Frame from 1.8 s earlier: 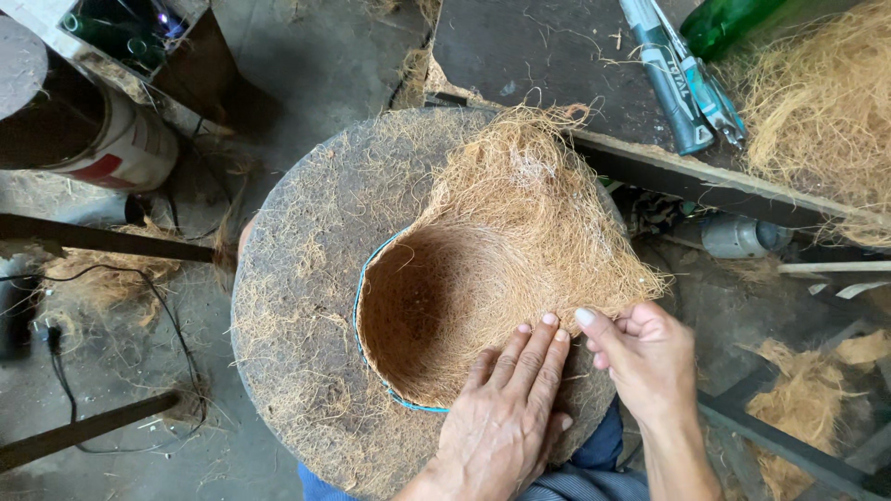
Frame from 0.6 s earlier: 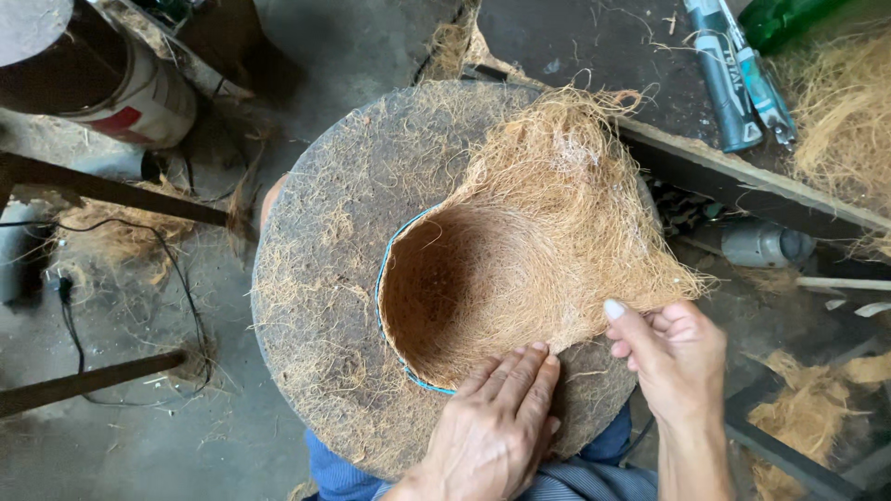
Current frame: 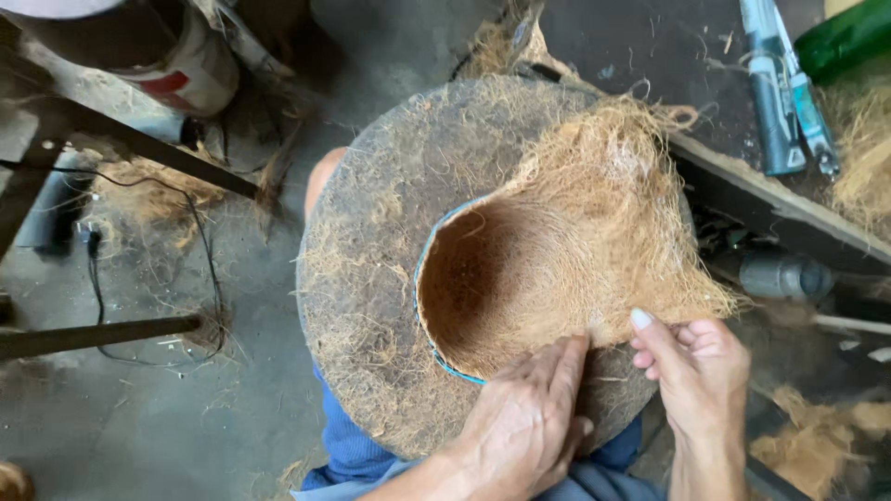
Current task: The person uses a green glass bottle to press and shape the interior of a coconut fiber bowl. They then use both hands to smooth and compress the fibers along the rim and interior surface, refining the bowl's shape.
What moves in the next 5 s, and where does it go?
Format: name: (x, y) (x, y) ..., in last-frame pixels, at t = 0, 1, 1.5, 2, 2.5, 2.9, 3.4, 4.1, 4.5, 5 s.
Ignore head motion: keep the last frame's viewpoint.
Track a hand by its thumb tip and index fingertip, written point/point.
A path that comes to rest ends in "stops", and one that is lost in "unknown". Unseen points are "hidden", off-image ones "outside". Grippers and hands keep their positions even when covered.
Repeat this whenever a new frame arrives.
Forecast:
coconut fiber bowl with flap: (550, 253) (542, 240) (506, 252) (507, 249) (513, 254) (509, 252) (509, 254) (511, 253) (505, 260) (499, 244)
round wooden mold board: (490, 271) (536, 291) (515, 300) (515, 300) (515, 300) (515, 300) (515, 300) (515, 300) (515, 300) (512, 293)
left hand: (585, 427)/(583, 334) (351, 275)/(312, 204) (353, 305)/(329, 270) (386, 224)/(359, 190) (390, 226)/(358, 183) (387, 225)/(352, 178) (389, 227)/(352, 180) (390, 229)/(354, 181) (364, 221)/(342, 171) (323, 220)/(318, 164)
right hand: (637, 315)/(649, 334) (704, 210)/(717, 180) (634, 137)/(621, 117) (599, 131)/(594, 144) (608, 98)/(591, 118) (601, 92)/(594, 124) (593, 120)/(592, 145) (588, 150)/(595, 164) (641, 152)/(648, 130) (690, 240)/(704, 192)

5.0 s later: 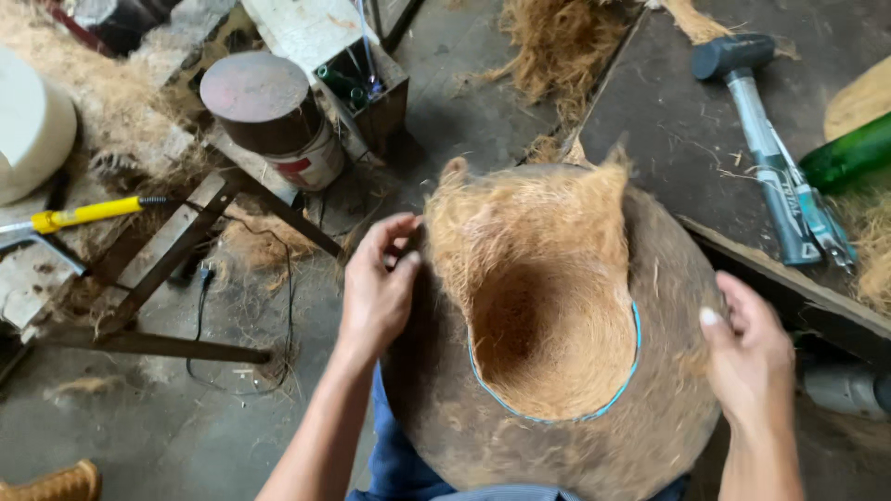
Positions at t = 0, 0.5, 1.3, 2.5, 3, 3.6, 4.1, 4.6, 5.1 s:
coconut fiber bowl with flap: (543, 295) (536, 324) (518, 324) (521, 316) stops
round wooden mold board: (551, 337) (581, 340) (574, 327) stops
left hand: (413, 260)/(416, 221) (452, 443)/(436, 399) (419, 403)/(436, 387) (450, 390)/(446, 381) (452, 372)/(446, 376) (452, 368)/(450, 370) (430, 432)/(443, 418) (431, 398)/(449, 378) (430, 396)/(445, 377)
right hand: (713, 312)/(724, 273) (634, 207)/(610, 174) (475, 416)/(487, 403) (488, 398)/(486, 401) (517, 389)/(503, 377) (486, 403)/(483, 391) (485, 401)/(481, 387) (489, 405)/(486, 386) (501, 418)/(498, 388)

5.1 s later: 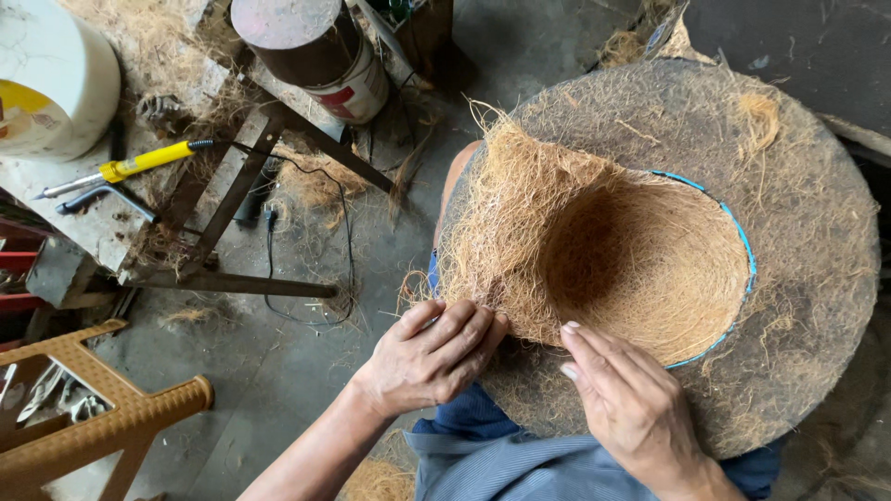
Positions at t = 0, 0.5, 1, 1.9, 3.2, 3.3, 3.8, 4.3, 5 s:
left hand: (489, 342)/(505, 321) (488, 343)/(505, 323) (476, 344)/(501, 324) (502, 321)/(503, 339) (505, 316)/(459, 290) (502, 314)/(458, 289) (503, 312)/(457, 289) (496, 321)/(442, 277) (470, 202)/(457, 168)
right hand: (567, 363)/(565, 332) (574, 363)/(573, 325) (535, 373)/(526, 318) (524, 388)/(518, 324) (546, 398)/(569, 316) (536, 397)/(559, 320) (534, 397)/(549, 314) (536, 380)/(548, 298) (635, 158)/(617, 136)

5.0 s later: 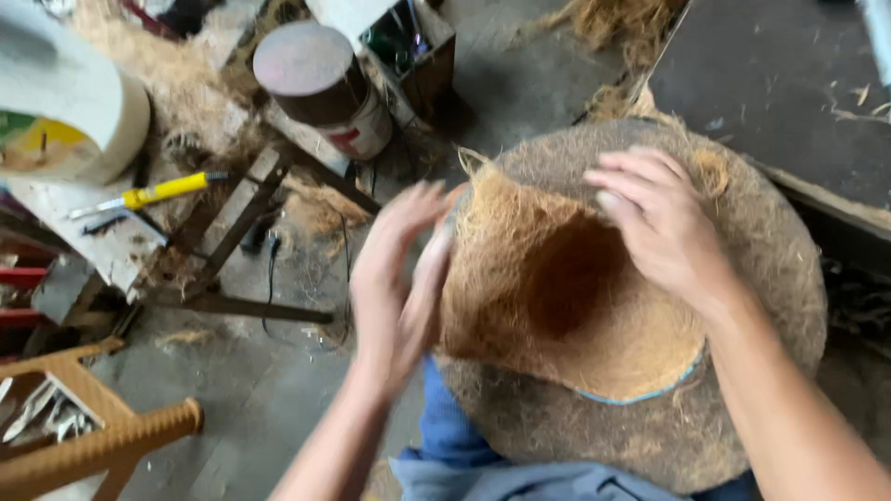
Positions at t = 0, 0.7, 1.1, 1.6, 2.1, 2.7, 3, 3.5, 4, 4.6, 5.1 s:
coconut fiber bowl with flap: (564, 292) (563, 295) (565, 297) (566, 298) (565, 297) (570, 295) (573, 295) (561, 295) (586, 300) (595, 326) (623, 339)
round wooden mold board: (626, 303) (626, 303) (626, 303) (626, 303) (626, 303) (626, 303) (626, 303) (626, 303) (653, 281) (627, 295) (620, 295)
left hand: (455, 235)/(445, 204) (527, 197)/(517, 199) (522, 194)/(512, 200) (515, 196)/(512, 201) (512, 196)/(507, 202) (564, 206)/(529, 199) (593, 216)/(551, 195) (570, 140)/(556, 123) (494, 163)/(492, 166) (440, 300)/(444, 286) (476, 385)/(443, 415)
right hand: (608, 201)/(592, 181) (565, 207)/(561, 196) (563, 214)/(562, 205) (532, 202)/(537, 200) (567, 219)/(572, 203) (614, 210)/(608, 172) (587, 225)/(591, 165) (800, 288)/(833, 253) (852, 230)/(867, 188) (808, 252)/(825, 210) (776, 252)/(795, 197)

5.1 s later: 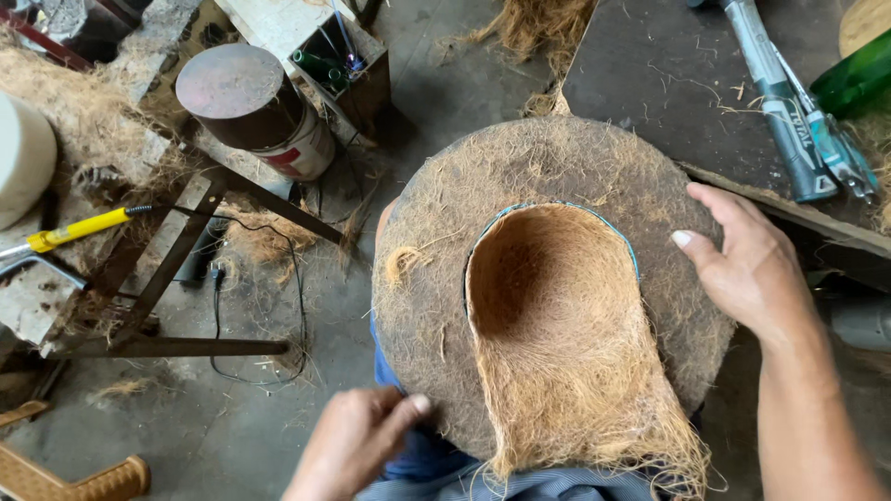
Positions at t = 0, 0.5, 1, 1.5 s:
left hand: (427, 398)/(397, 432) (517, 327)/(499, 313) (513, 250)/(510, 243) (514, 232)/(500, 210)
right hand: (681, 238)/(691, 187) (573, 293)/(556, 271) (565, 260)/(547, 234) (560, 256)/(544, 236)

